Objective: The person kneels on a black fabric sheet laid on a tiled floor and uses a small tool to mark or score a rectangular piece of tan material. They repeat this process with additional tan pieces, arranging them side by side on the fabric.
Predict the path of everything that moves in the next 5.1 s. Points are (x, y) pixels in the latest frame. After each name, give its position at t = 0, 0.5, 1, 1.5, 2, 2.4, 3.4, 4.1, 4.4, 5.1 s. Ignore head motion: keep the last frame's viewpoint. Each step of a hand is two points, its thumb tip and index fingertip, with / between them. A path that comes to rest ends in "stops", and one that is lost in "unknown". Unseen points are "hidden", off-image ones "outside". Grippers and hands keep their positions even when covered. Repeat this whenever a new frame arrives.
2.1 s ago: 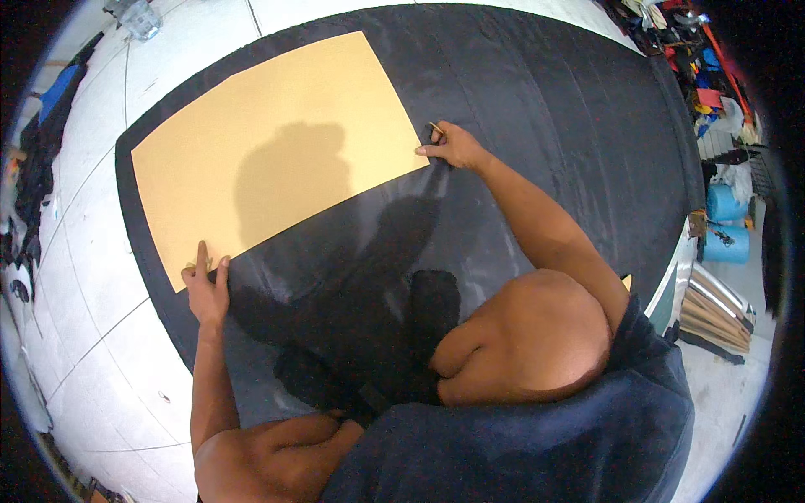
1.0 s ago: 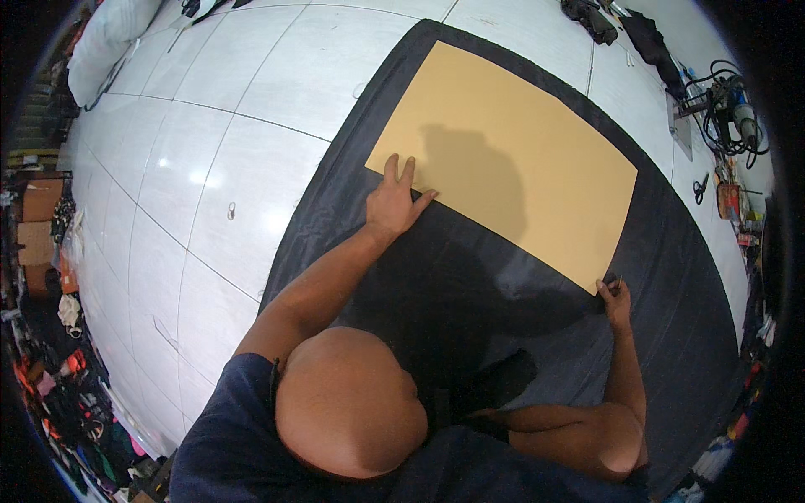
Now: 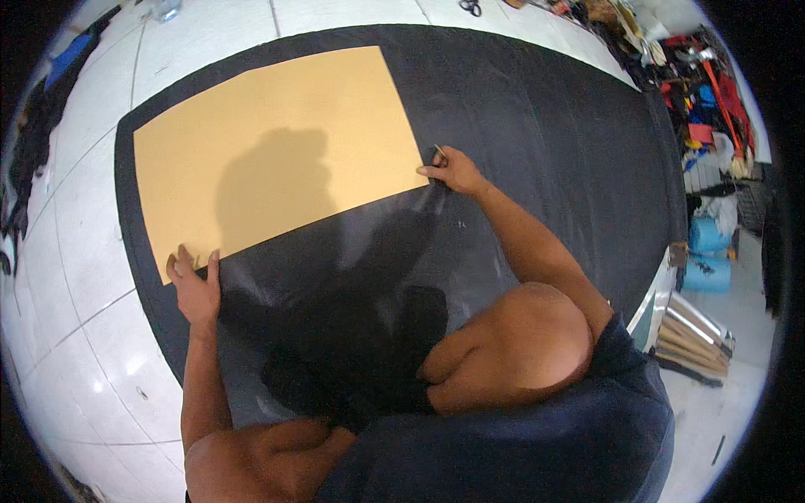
thin marking pen refill: (440, 151) (435, 155) (436, 150) (417, 107) (174, 197) (158, 263) (162, 264) (148, 203) (147, 200) (143, 183)
small bunch of spare pen refills: (197, 260) (193, 261) (197, 254) (201, 246) (187, 289) (192, 297) (203, 296) (198, 293) (198, 292) (185, 264)
left hand: (214, 254)/(179, 245) (211, 255)/(176, 246) (217, 255)/(179, 240) (222, 250)/(187, 237) (228, 249)/(185, 235) (227, 247)/(188, 239) (239, 254)/(199, 243) (235, 254)/(188, 233) (235, 254)/(188, 233) (217, 240)/(191, 222)
right hand: (419, 172)/(438, 167) (415, 175)/(434, 170) (419, 173)/(436, 168) (411, 116)/(421, 121) (164, 210)/(172, 207) (158, 269)/(160, 264) (161, 269)/(164, 264) (146, 211)/(150, 205) (145, 207)/(148, 201) (142, 191)/(146, 186)

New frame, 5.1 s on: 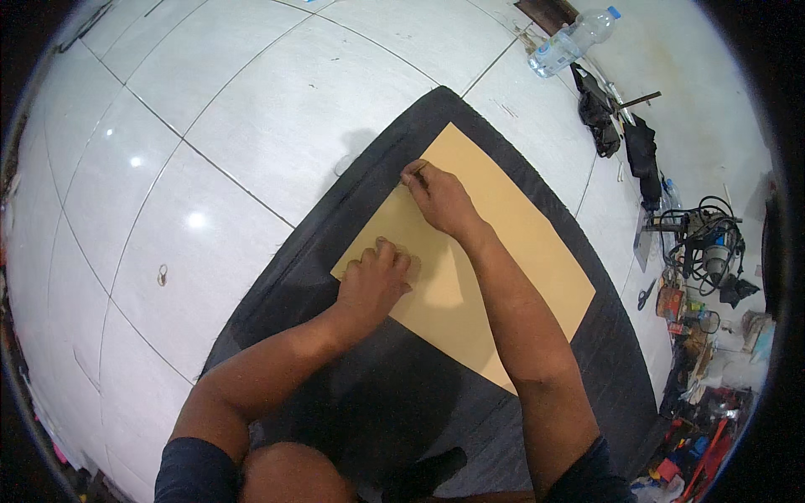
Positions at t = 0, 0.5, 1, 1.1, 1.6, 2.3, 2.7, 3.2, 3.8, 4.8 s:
thin marking pen refill: (414, 172) (435, 148) (447, 136) (441, 141) (451, 130) (463, 120) (465, 119) (469, 122) (495, 152) (531, 194)
small bunch of spare pen refills: (355, 269) (365, 246) (373, 237) (373, 241) (378, 241) (377, 244) (375, 244) (373, 243) (368, 243) (353, 238)
left hand: (404, 294)/(402, 252) (408, 285)/(421, 234) (405, 285)/(422, 219) (403, 284)/(422, 217) (405, 285)/(422, 219) (406, 287)/(422, 220) (404, 289)/(421, 221) (402, 289)/(420, 220) (400, 291)/(418, 220) (398, 289)/(413, 218)
right hand: (408, 178)/(408, 173) (429, 150)/(432, 147) (440, 140)/(441, 137) (434, 147)/(436, 145) (446, 132)/(447, 132) (458, 121)/(459, 122) (460, 118)/(460, 119) (464, 121)/(466, 122) (492, 150)/(492, 150) (535, 188)/(529, 187)

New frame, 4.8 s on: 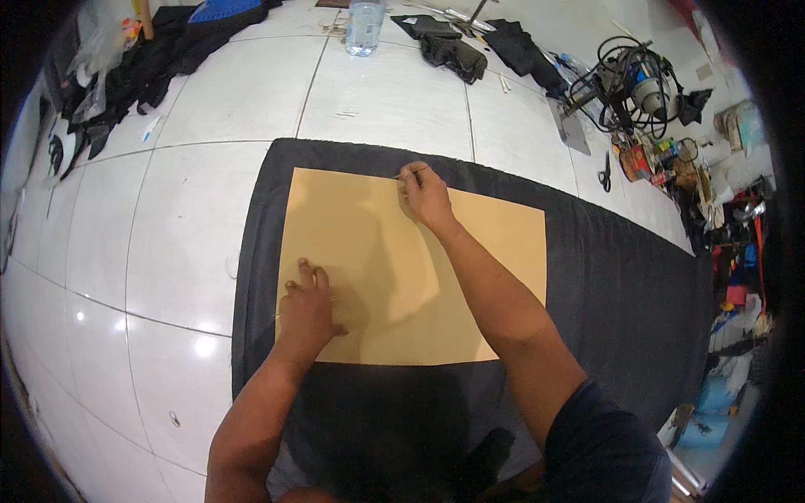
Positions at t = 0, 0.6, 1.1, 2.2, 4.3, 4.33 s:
thin marking pen refill: (409, 174) (430, 255) (425, 257) (415, 172) (514, 201) (519, 202)
small bunch of spare pen refills: (278, 317) (265, 314) (394, 243) hidden hidden hidden
left hand: (341, 334)/(315, 269) (332, 334)/(307, 266) (392, 250)/(388, 235) (434, 239)/(423, 217) (425, 239)/(419, 213) (425, 239)/(419, 213)
right hand: (406, 167)/(405, 168) (427, 271)/(422, 251) (420, 270)/(419, 252) (416, 172)/(409, 171) (513, 200)/(509, 200) (518, 201)/(514, 201)

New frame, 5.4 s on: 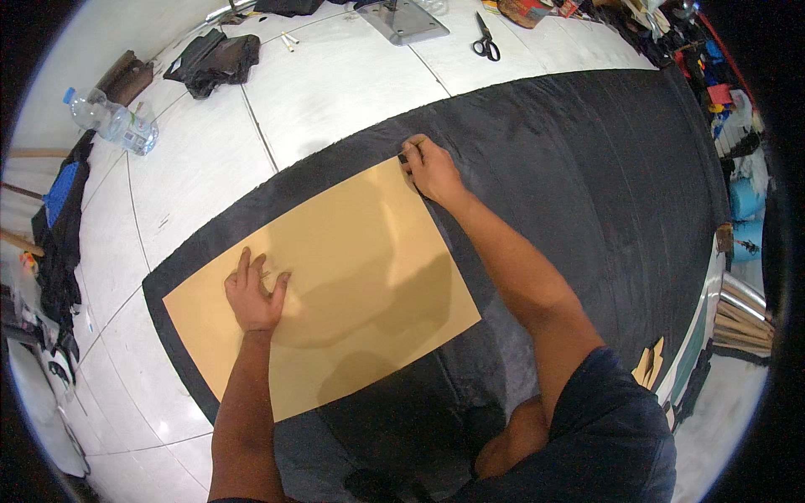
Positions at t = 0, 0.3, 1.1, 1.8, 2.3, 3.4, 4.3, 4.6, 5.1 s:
thin marking pen refill: (410, 148) (438, 176) (396, 334) (402, 339) (451, 182) (412, 186) (430, 223) (466, 289) (479, 310)
small bunch of spare pen refills: hidden hidden hidden (390, 227) (350, 227) (351, 217) (346, 213) stops
left hand: (282, 276)/(260, 257) (272, 274)/(252, 256) (264, 267)/(240, 248) (408, 260)/(379, 190) (417, 260)/(383, 180) (413, 263)/(389, 180) (411, 258)/(384, 177) (414, 260)/(385, 176) (408, 257)/(383, 176)
right hand: (410, 143)/(411, 143) (437, 183)/(428, 174) (398, 353)/(384, 327) (401, 358)/(387, 332) (459, 165)/(447, 169) (414, 187)/(413, 182) (439, 241)/(429, 230) (472, 298)/(462, 288) (483, 319)/(479, 311)

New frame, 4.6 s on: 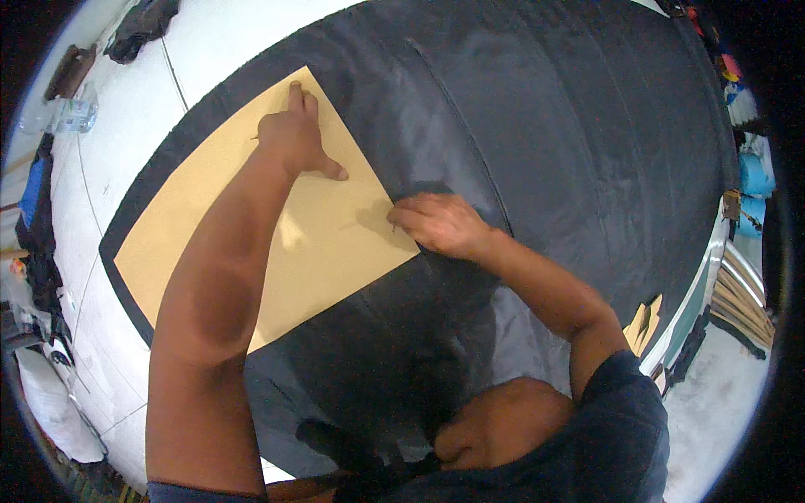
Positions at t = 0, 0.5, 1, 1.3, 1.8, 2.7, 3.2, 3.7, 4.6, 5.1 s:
large tan paper pattern sheet: (264, 214) (264, 214) (264, 214) (264, 214) (264, 214) (261, 240) (260, 251) (294, 296) (549, 362) (558, 366)
thin marking pen refill: (396, 214) (417, 241) (409, 230) (348, 135) (343, 130) (390, 238) (405, 229) hidden hidden hidden
left hand: (336, 182)/(300, 93) (330, 179)/(299, 93) (330, 177)/(299, 94) (330, 180)/(299, 96) (329, 181)/(300, 93) (330, 202)/(286, 141) (248, 436)/(234, 420) outside outside outside
right hand: (405, 225)/(390, 212) (423, 251)/(415, 242) (414, 240)/(409, 229) (355, 150)/(347, 137) (354, 148)/(342, 138) (375, 263)/(397, 237) (384, 255)/(407, 234) (415, 399)/(423, 384) (609, 425)/(610, 409) (615, 405)/(618, 388)

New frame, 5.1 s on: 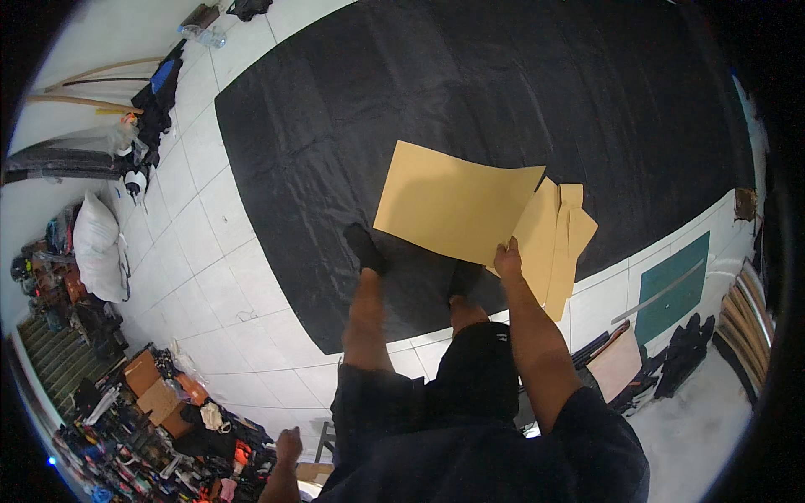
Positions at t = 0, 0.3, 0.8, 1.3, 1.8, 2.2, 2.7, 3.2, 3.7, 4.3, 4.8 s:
large tan paper pattern sheet: (458, 204) (481, 219) (514, 284) (547, 361) (507, 392) (485, 378) (467, 391) (419, 430) (394, 417) (369, 408) (366, 415)
thin marking pen refill: hidden hidden hidden hidden hidden (551, 429) hidden hidden hidden (525, 416) (479, 427)
left hand: (293, 425)/(291, 431) (318, 398)/(315, 400) (339, 411)/(335, 409) (328, 423)/(326, 424) (463, 421)/(462, 417) (478, 417)/(477, 411) (440, 459)/(438, 448) (405, 474)/(394, 472) (403, 432)/(400, 425) (373, 435)/(371, 431) (365, 438)/(364, 439)
right hand: (501, 246)/(510, 237) (526, 262)/(533, 254) (549, 333)/(555, 320) (560, 402)/(566, 390) (541, 446)/(542, 433) (546, 435)/(546, 427) (531, 422)/(538, 407) (461, 447)/(459, 442) (428, 449)/(424, 439) (516, 421)/(526, 413) (471, 434)/(480, 425)

